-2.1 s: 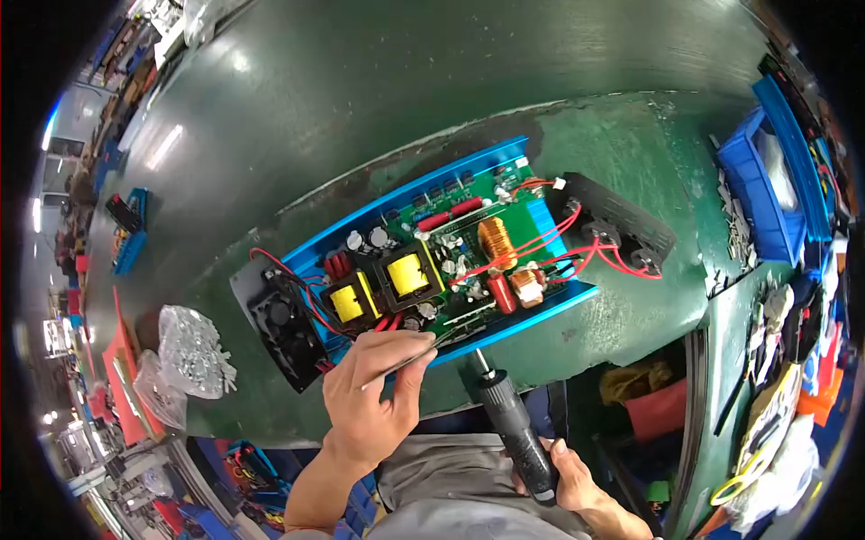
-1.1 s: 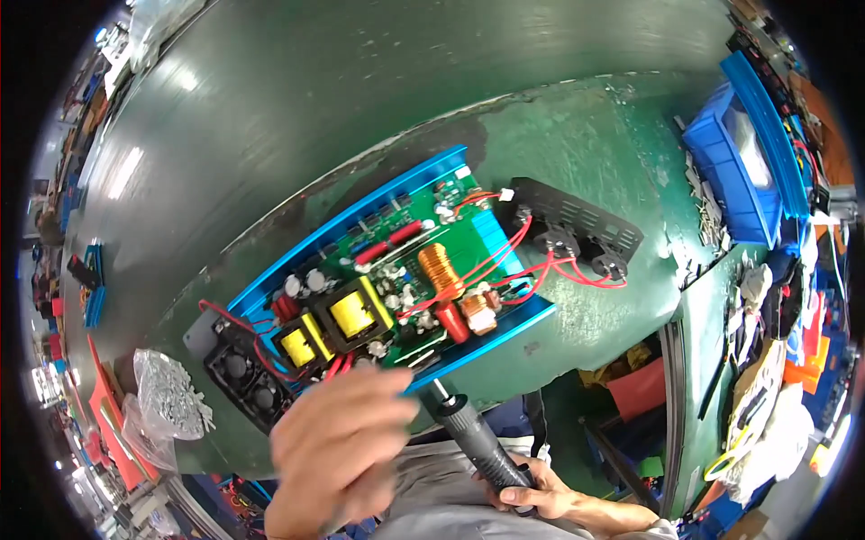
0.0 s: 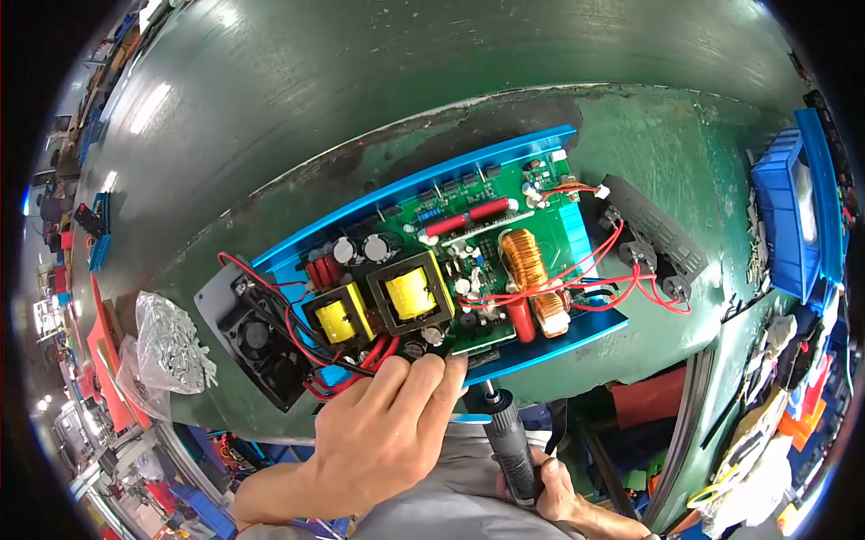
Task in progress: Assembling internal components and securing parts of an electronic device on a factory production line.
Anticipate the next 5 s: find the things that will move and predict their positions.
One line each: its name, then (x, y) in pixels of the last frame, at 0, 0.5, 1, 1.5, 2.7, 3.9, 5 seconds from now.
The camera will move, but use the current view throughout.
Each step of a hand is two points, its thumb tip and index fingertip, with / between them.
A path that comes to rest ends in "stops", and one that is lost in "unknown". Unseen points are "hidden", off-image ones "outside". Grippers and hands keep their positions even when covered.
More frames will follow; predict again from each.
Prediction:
black electric screwdriver: (511, 443) (537, 438) (581, 426) (570, 391) (601, 356) (595, 351) (595, 351)
metal tweezers: (457, 418) (429, 417) (513, 139) hidden hidden hidden hidden
left hand: (424, 400)/(443, 357) (430, 367)/(455, 341) (532, 151)/(543, 157) (500, 117)/(490, 126) (492, 87)/(474, 97) (488, 82)/(470, 91) (489, 81)/(472, 90)
right hand: (553, 466)/(495, 457) (570, 452)/(525, 452) (592, 455)/(550, 429) (553, 429)/(565, 393) (575, 395)/(582, 361) stops

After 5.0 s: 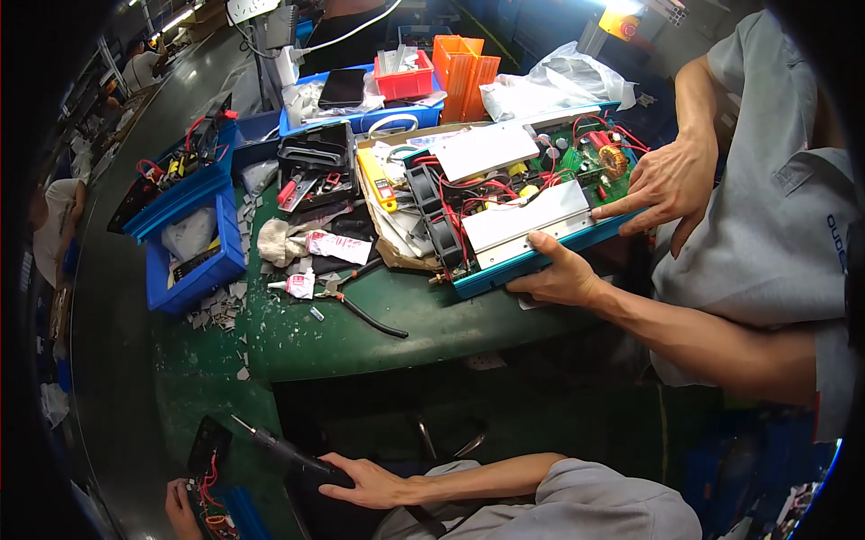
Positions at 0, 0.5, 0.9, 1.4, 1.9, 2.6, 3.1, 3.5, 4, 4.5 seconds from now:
black electric screwdriver: (300, 460) (300, 460) (299, 460) (300, 457) (299, 455) (296, 454) (279, 442) (223, 413) (208, 405) (212, 406)
right hand: (320, 489)/(314, 463) (319, 488)/(313, 463) (319, 487)/(313, 463) (320, 486)/(314, 462) (321, 486)/(316, 462) (316, 485)/(313, 461) (296, 474)/(293, 434) (241, 429)/(225, 393) (216, 416)/(211, 383) (202, 415)/(208, 392)

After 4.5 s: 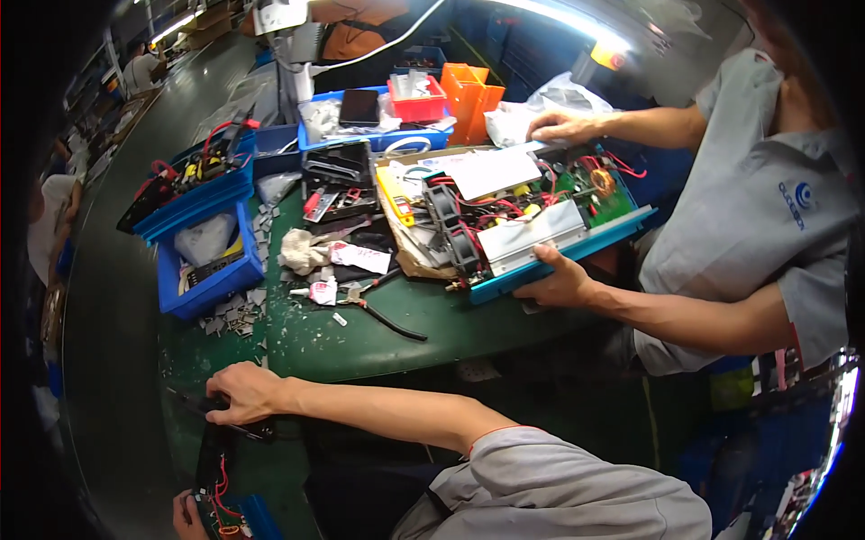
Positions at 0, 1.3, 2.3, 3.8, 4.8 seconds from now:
black electric screwdriver: (224, 414) (243, 411) stops
left hand: (186, 500)/(185, 495) (171, 503)/(182, 509) stops
right hand: (215, 423)/(219, 400) (299, 400)/(299, 393) (309, 400)/(309, 393) (317, 392)/(324, 389) (314, 402)/(311, 396)

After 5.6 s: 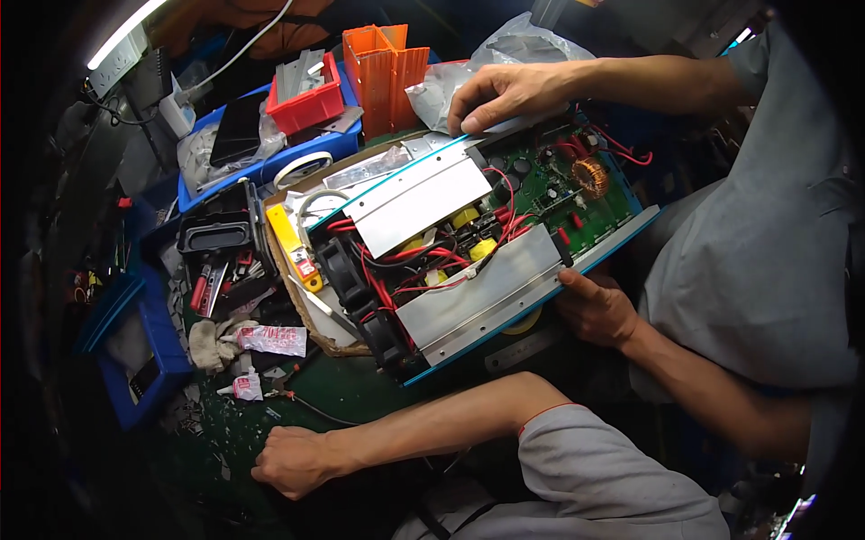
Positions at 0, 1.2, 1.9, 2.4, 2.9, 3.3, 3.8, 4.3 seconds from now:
metal tweezers: hidden hidden hidden (507, 401) (502, 409) stops
left hand: outside (522, 316)/(522, 311) (511, 337)/(520, 320) (507, 377)/(500, 367) (504, 386)/(497, 374) (494, 381)/(492, 375) (493, 381)/(490, 376) (504, 389)/(490, 378)
right hand: (279, 483)/(276, 475) (421, 405)/(409, 397) (346, 396)/(334, 387) (276, 480)/(282, 478) (277, 482)/(286, 479) (273, 486)/(280, 480) (275, 485)/(282, 480) (280, 483)/(284, 477)

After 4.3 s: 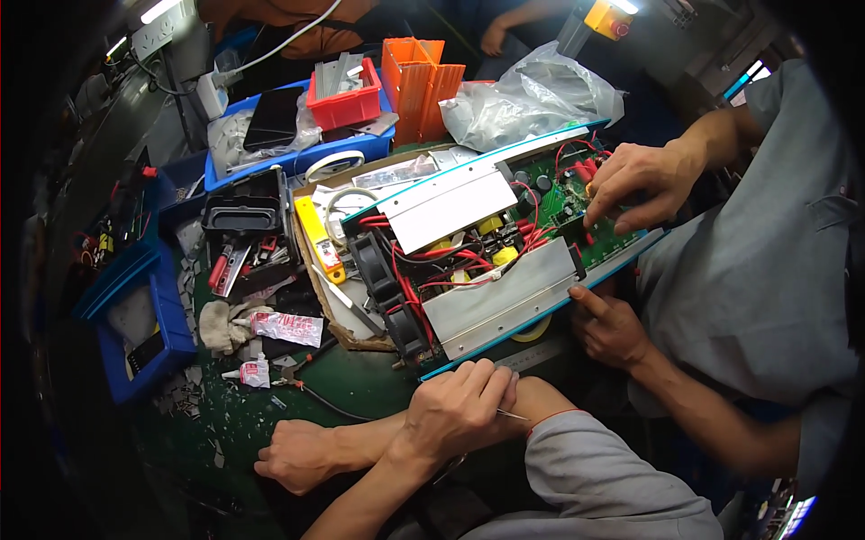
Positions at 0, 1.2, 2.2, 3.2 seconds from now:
metal tweezers: (506, 413) (507, 418) (508, 418) (473, 409)
left hand: (512, 392)/(500, 380) (515, 394)/(503, 383) (507, 386)/(504, 380) (456, 374)/(453, 342)

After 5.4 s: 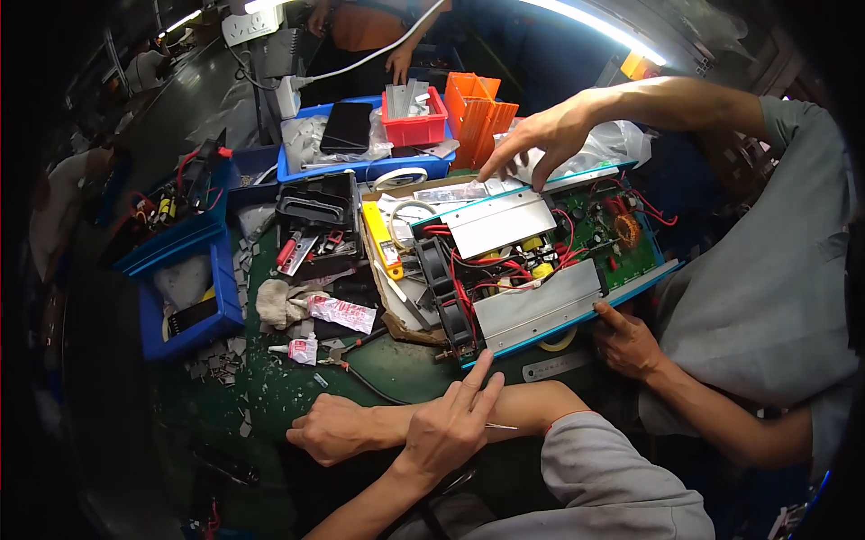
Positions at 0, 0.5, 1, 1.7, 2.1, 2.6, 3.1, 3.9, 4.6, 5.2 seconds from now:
metal tweezers: (493, 427) (283, 431) (181, 399) (183, 399) (163, 430) (221, 503) outside (410, 482) hidden hidden
steel ruler: (565, 362) (565, 362) (565, 362) (565, 362) (565, 362) (565, 362) (565, 362) (477, 499) (405, 262) (475, 220)
left hand: (474, 406)/(487, 376) (277, 399)/(273, 380) (186, 394)/(182, 418) (197, 399)/(184, 413) (162, 432)/(164, 447) outside outside (421, 483)/(435, 490) (350, 316)/(353, 286) (418, 236)/(403, 246)
right hand: (303, 450)/(309, 446) (309, 440)/(312, 438) (303, 442)/(307, 439) (303, 443)/(307, 440) (322, 418)/(320, 423) (323, 406)/(321, 410) (444, 460)/(432, 466) (454, 537)/outside (377, 456)/(380, 448) (372, 437)/(403, 432)

